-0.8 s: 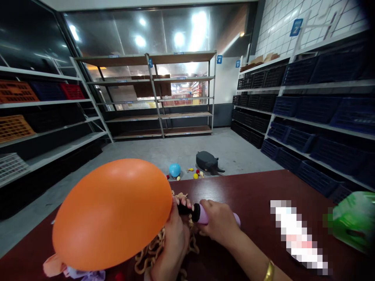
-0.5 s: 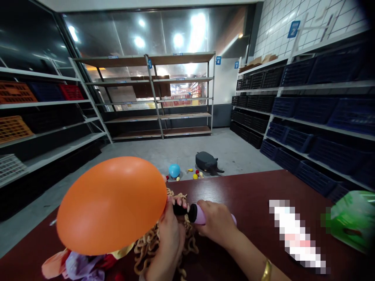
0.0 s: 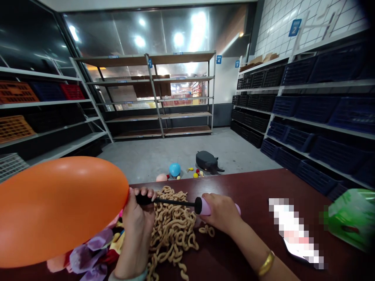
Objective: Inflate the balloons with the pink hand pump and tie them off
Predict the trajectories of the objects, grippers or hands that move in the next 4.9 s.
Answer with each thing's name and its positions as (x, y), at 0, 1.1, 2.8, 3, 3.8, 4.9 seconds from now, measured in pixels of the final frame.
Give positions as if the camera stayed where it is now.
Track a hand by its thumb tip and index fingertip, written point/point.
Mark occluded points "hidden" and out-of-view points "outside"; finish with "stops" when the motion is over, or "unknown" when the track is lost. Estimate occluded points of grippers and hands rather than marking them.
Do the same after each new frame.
orange balloon: (56, 209) (91, 181) (169, 164) (197, 164) (120, 165) (113, 171)
pink hand pump: (206, 206) (232, 198) (222, 200) (239, 212) stops
left hand: (135, 187)/(138, 194) (145, 187)/(146, 198) (184, 196)/(189, 207) (191, 203)/(194, 205) (136, 188)/(140, 194) (124, 189)/(131, 194)
right hand: (200, 213)/(205, 202) (223, 206)/(230, 198) (200, 204)/(200, 194) unknown

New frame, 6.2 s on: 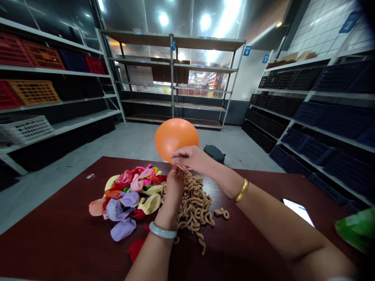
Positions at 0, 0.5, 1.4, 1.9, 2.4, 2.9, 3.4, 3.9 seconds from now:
orange balloon: (177, 139) (190, 139) (223, 145) (207, 147) (224, 146) (213, 145) (214, 142) (218, 140)
beige curly balloon clip: (178, 163) (191, 167) (202, 172) (207, 175) (209, 183) (213, 180) stops
left hand: (187, 166)/(184, 167) (200, 166)/(193, 170) (210, 180)/(206, 179) (207, 170)/(204, 175) (211, 177)/(213, 179) (212, 182)/(215, 181) (214, 179)/(216, 180) (214, 180)/(217, 181)
right hand: (173, 162)/(168, 159) (196, 169)/(194, 174) unknown

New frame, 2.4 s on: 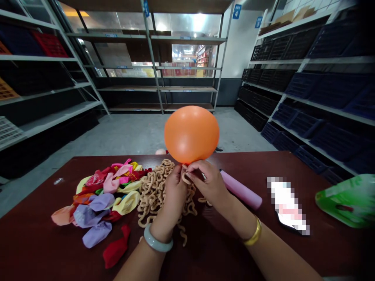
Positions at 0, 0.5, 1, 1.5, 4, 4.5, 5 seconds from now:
orange balloon: (192, 135) (179, 135) (176, 131) (180, 128) (184, 135) (176, 115) (157, 159)
beige curly balloon clip: (185, 177) (191, 173) (190, 174) (187, 176) (185, 167) (184, 133) hidden
left hand: (188, 169)/(191, 170) (190, 174)/(194, 173) (190, 171)/(193, 173) (190, 173)/(194, 174) (184, 168)/(188, 168) (178, 168)/(184, 163) (182, 184)/(190, 177)
right hand: (189, 173)/(188, 173) (194, 168)/(195, 171) (194, 169)/(193, 172) (193, 174)/(189, 173) (184, 160)/(182, 163) (177, 140)/(180, 144) (139, 160)/(139, 161)

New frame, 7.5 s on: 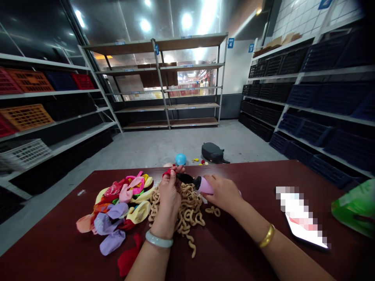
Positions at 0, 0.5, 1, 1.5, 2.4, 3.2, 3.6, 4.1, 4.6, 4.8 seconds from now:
pink hand pump: (209, 187) (213, 184) (210, 189) (208, 190) (211, 191) (211, 191) (210, 193) (213, 189) (215, 197) (219, 196)
red Hello Kitty balloon: (169, 172) (173, 172) (168, 177) (128, 165) (161, 168) (112, 176) (150, 176) (115, 175) (150, 174) (155, 167)
left hand: (174, 170)/(176, 169) (184, 172)/(186, 168) (180, 171)/(180, 172) (150, 167)/(152, 168) (185, 174)/(186, 167) (141, 167)/(144, 172) (177, 173)/(179, 178) (146, 168)/(151, 173) (180, 173)/(182, 179) (185, 173)/(186, 176)
right hand: (204, 193)/(204, 179) (207, 192)/(206, 177) (200, 198)/(202, 184) (203, 199)/(204, 186) (203, 200)/(205, 189) (204, 205)/(205, 190) (198, 206)/(201, 192) (204, 196)/(208, 185) (201, 198)/(207, 187) (202, 199)/(208, 187)

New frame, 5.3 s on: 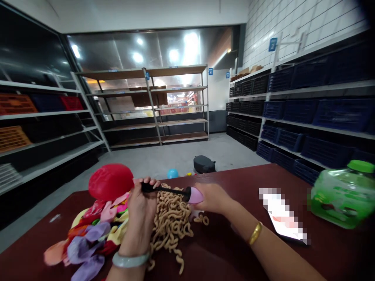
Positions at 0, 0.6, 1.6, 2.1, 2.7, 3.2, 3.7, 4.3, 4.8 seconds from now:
pink hand pump: (199, 196) (197, 205) (196, 209) (192, 210) (200, 204) (196, 206) (199, 201) (202, 204) (200, 204)
red Hello Kitty balloon: (111, 182) (145, 175) (89, 193) (136, 183) (88, 194) (131, 189) (94, 196) (122, 193) (119, 187)
left hand: (139, 176)/(143, 182) (168, 182)/(170, 189) (124, 180)/(126, 191) (161, 182)/(164, 195) (128, 181)/(127, 193) (164, 184)/(165, 196) (143, 179)/(144, 193) (162, 183)/(163, 194) (162, 181)/(162, 194)

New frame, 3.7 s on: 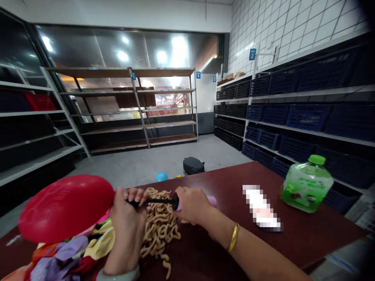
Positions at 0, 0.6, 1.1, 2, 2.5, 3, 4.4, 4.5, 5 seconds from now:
red Hello Kitty balloon: (67, 208) (102, 201) (98, 195) (114, 195) (62, 206) (101, 198) (109, 193) (102, 200) (28, 217)
left hand: (126, 185)/(127, 199) (147, 187)/(148, 199) (147, 185)/(147, 198) (158, 189)/(161, 201) (122, 189)/(127, 200) (146, 188)/(150, 200) (160, 189)/(160, 201) (158, 189)/(159, 201) (113, 185)/(116, 199)
right hand: (173, 211)/(179, 197) (176, 212)/(180, 200) (172, 213)/(178, 199) (174, 214)/(179, 201) (181, 207)/(185, 196) (179, 208)/(184, 200) (176, 214)/(181, 203) (174, 214)/(179, 204) (179, 205)/(185, 195)

